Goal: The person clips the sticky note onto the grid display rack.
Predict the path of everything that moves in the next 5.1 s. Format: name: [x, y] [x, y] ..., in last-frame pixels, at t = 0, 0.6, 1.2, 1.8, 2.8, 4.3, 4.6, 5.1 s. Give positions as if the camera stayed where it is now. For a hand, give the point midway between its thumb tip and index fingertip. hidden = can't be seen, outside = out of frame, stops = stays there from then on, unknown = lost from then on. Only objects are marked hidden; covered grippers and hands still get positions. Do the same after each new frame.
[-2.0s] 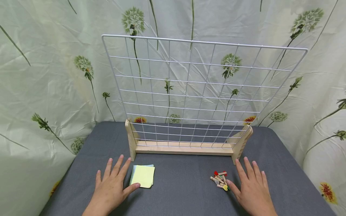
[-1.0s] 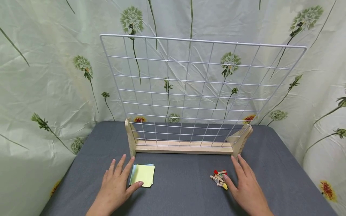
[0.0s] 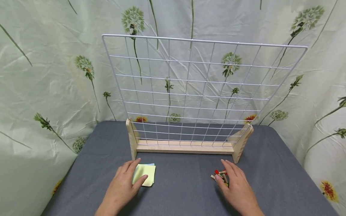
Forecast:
yellow sticky note: [144, 175] [144, 175] [144, 175] [144, 175] [146, 175] [146, 167] [148, 163] [147, 153]
wooden clip with pale purple decoration: [214, 178] [214, 178] [214, 178] [214, 178] [214, 179] [214, 174] [211, 171] [203, 164]
left hand: [141, 168] [146, 169] [144, 173] [143, 174] [145, 176] [142, 163] [141, 159] [139, 151]
right hand: [218, 169] [213, 173] [215, 178] [215, 179] [217, 184] [213, 175] [211, 173] [203, 165]

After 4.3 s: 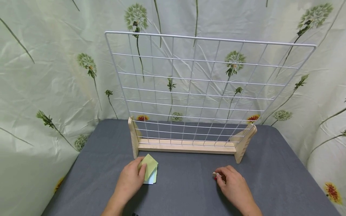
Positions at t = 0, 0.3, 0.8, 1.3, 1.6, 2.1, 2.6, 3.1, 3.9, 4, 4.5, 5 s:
yellow sticky note: [148, 166] [151, 162] [150, 153] [149, 152] [151, 151] [153, 149] [156, 144] [156, 141] [153, 140] [153, 140] [152, 140] [151, 138]
wooden clip with pale purple decoration: [216, 174] [214, 171] [206, 164] [200, 160] [197, 158] [189, 153] [179, 147] [170, 139] [156, 131] [155, 131] [153, 130] hidden
left hand: [144, 162] [143, 158] [141, 150] [139, 148] [141, 148] [143, 148] [145, 143] [145, 140] [142, 139] stops
right hand: [215, 176] [213, 173] [205, 165] [198, 160] [195, 158] [187, 154] [176, 146] [168, 140] [153, 130] stops

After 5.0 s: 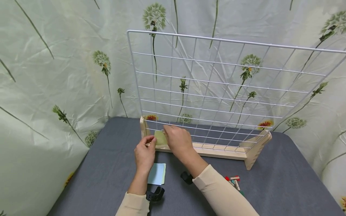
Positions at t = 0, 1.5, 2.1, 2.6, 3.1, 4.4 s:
left hand: [152, 138] [159, 145] [153, 155] [147, 165] [147, 169] [147, 171]
right hand: [162, 131] [188, 152] [204, 163] [222, 173] [232, 176] [233, 180]

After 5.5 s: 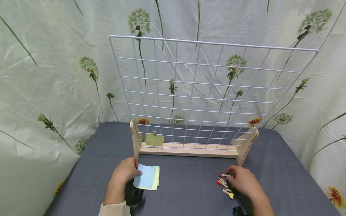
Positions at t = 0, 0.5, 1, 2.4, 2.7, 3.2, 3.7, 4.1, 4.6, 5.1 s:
blue sticky note: [145, 176] [144, 174] [144, 174] [149, 168] [152, 165] [159, 163] [163, 160] [168, 158] [167, 155] [169, 154]
wooden clip with dark green decoration: [226, 176] [225, 175] [225, 175] [224, 170] [222, 168] [219, 166] [215, 165] [211, 161] [203, 156] [197, 151]
left hand: [136, 173] [136, 173] [135, 173] [140, 168] [142, 165] [150, 163] [155, 161] [160, 159] [161, 158] [162, 156]
right hand: [226, 178] [227, 177] [227, 176] [222, 171] [220, 170] [217, 167] [212, 167] [208, 163] [201, 157] [194, 153]

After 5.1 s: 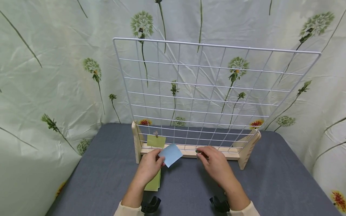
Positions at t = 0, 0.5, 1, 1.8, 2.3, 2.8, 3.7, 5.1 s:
blue sticky note: [170, 155] [176, 152] [177, 151] [179, 149] [180, 148] [180, 147] [179, 144] [179, 144]
wooden clip with dark green decoration: [198, 153] [192, 148] [187, 141] [184, 139] [182, 138] [181, 137] stops
left hand: [163, 157] [166, 153] [168, 151] [171, 147] [173, 145] [173, 143] [169, 142] [166, 160]
right hand: [196, 154] [189, 148] [184, 142] [182, 138] [180, 138] [178, 137] [182, 138] [201, 159]

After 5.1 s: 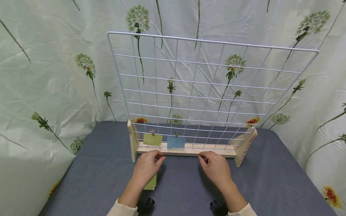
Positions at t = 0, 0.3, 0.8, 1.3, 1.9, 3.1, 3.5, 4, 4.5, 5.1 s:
yellow sticky note: [151, 183] [151, 183] [144, 180] [145, 182] [144, 185] [146, 188] [148, 187] [152, 184] stops
left hand: [162, 159] [152, 165] [140, 174] [134, 177] [128, 183] [129, 181] [129, 180] [132, 180] [132, 180] [131, 178]
right hand: [198, 157] [205, 165] [216, 182] [223, 194] [228, 199] [229, 192] [230, 189] [229, 188] [229, 189] [229, 185]

